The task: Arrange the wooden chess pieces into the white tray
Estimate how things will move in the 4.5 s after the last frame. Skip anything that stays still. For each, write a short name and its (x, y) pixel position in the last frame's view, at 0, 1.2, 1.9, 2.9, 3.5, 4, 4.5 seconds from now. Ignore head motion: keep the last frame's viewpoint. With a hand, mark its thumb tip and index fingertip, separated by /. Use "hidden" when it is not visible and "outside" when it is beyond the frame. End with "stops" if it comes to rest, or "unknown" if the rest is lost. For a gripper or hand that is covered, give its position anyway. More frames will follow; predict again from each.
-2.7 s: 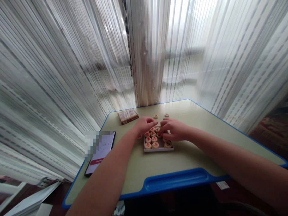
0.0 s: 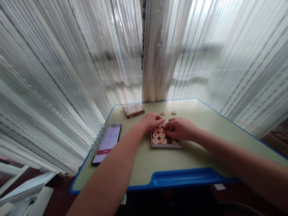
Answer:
round wooden chess piece: (166, 131) (170, 134) (172, 136) (175, 136) stops
left hand: (166, 120)/(160, 123) (165, 120)/(160, 123) (165, 121)/(160, 123) (160, 120)/(159, 121) (155, 123)/(160, 121) (160, 121)/(159, 124) (159, 126)/(160, 125)
right hand: (166, 132)/(166, 132) (171, 132)/(168, 133) (174, 134)/(170, 135) (174, 118)/(168, 116) (176, 123)/(172, 122) stops

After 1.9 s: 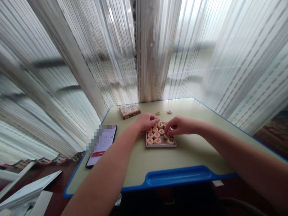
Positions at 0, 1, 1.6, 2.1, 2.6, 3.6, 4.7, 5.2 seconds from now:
left hand: (160, 120)/(156, 122) (155, 119)/(155, 120) (151, 123)/(155, 120) (155, 120)/(154, 123) (154, 126)/(155, 124) (151, 129)/(150, 128) (146, 129)/(147, 128) (139, 130)/(143, 125)
right hand: (169, 133)/(165, 134) (169, 117)/(163, 115) (171, 121)/(167, 120) (171, 121)/(167, 120) (170, 121)/(165, 120) (169, 120)/(164, 119) (157, 128)/(156, 129) (170, 112)/(169, 108)

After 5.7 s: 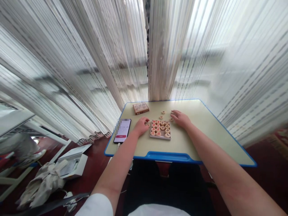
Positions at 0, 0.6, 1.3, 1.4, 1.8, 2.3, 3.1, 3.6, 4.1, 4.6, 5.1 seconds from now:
round wooden chess piece: (171, 119) (171, 119) (171, 119) (171, 119) (171, 119) (171, 119) (171, 119) (171, 119) (169, 122) (167, 124) (166, 125)
left hand: (148, 125)/(149, 122) (144, 123)/(148, 121) (144, 123)/(149, 122) (145, 123)/(148, 123) (144, 121)/(147, 122) (145, 118)/(146, 118) (146, 114)/(147, 114) (146, 115)/(148, 115) (146, 116)/(148, 117) (153, 114)/(155, 116) (162, 114)/(158, 121)
right hand: (171, 114)/(171, 111) (172, 119)/(171, 115) (171, 120)/(170, 120) (171, 120)/(169, 119) (167, 117)/(165, 118) (169, 118)/(166, 119) (168, 116)/(168, 115) (174, 120)/(170, 120) (169, 124)/(167, 121) (168, 127)/(167, 124) (167, 127)/(166, 125)

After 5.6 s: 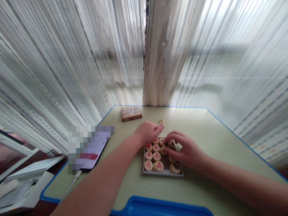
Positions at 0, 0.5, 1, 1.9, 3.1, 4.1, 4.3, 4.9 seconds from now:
round wooden chess piece: (162, 124) (162, 124) (162, 124) (162, 124) (162, 124) hidden hidden (172, 130)
round wooden chess piece: (164, 146) (163, 148) (163, 148) (161, 140) stops
left hand: (165, 126)/(158, 135) (166, 127)/(157, 137) (166, 128)/(157, 137) (152, 122)/(155, 122) (149, 124)/(152, 121) (147, 121)/(147, 125) (142, 125)/(146, 124) (170, 133)/(167, 126)
right hand: (166, 148)/(165, 144) (164, 151)/(163, 147) (163, 152)/(161, 149) (170, 129)/(163, 126) (176, 177)/(159, 135) (171, 131)/(164, 127) (175, 132)/(166, 129) (171, 134)/(172, 125)

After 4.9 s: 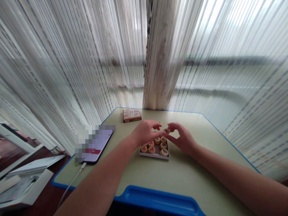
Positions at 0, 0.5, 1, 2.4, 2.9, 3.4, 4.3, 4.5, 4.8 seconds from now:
round wooden chess piece: (167, 131) (165, 132) (165, 133) (158, 143) (158, 152) stops
left hand: (165, 133)/(162, 128) (167, 129)/(164, 131) (167, 138)/(166, 132) (159, 148)/(158, 142) (156, 143)/(159, 145) (156, 145)/(155, 148) (157, 146)/(155, 150) stops
right hand: (166, 134)/(167, 127) (167, 137)/(166, 132) (166, 136)/(167, 133) (168, 138)/(165, 141) (168, 139)/(165, 141) stops

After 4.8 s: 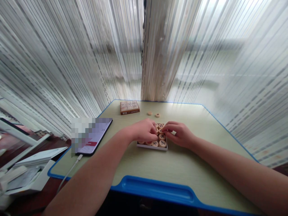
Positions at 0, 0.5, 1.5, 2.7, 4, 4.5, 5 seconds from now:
round wooden chess piece: (149, 113) (149, 113) (149, 113) (149, 113) (158, 124) (162, 126) (161, 123)
left hand: (155, 137)/(154, 141) (155, 137)/(155, 141) (136, 124)/(136, 123) (142, 119)/(143, 118) (156, 124)/(158, 123) (161, 126)/(162, 125) (162, 126)/(161, 123)
right hand: (166, 131)/(162, 134) (166, 131)/(162, 133) (165, 131)/(161, 133) (165, 131)/(161, 133) (165, 131)/(161, 132) (163, 130)/(162, 125) (166, 128)/(160, 122)

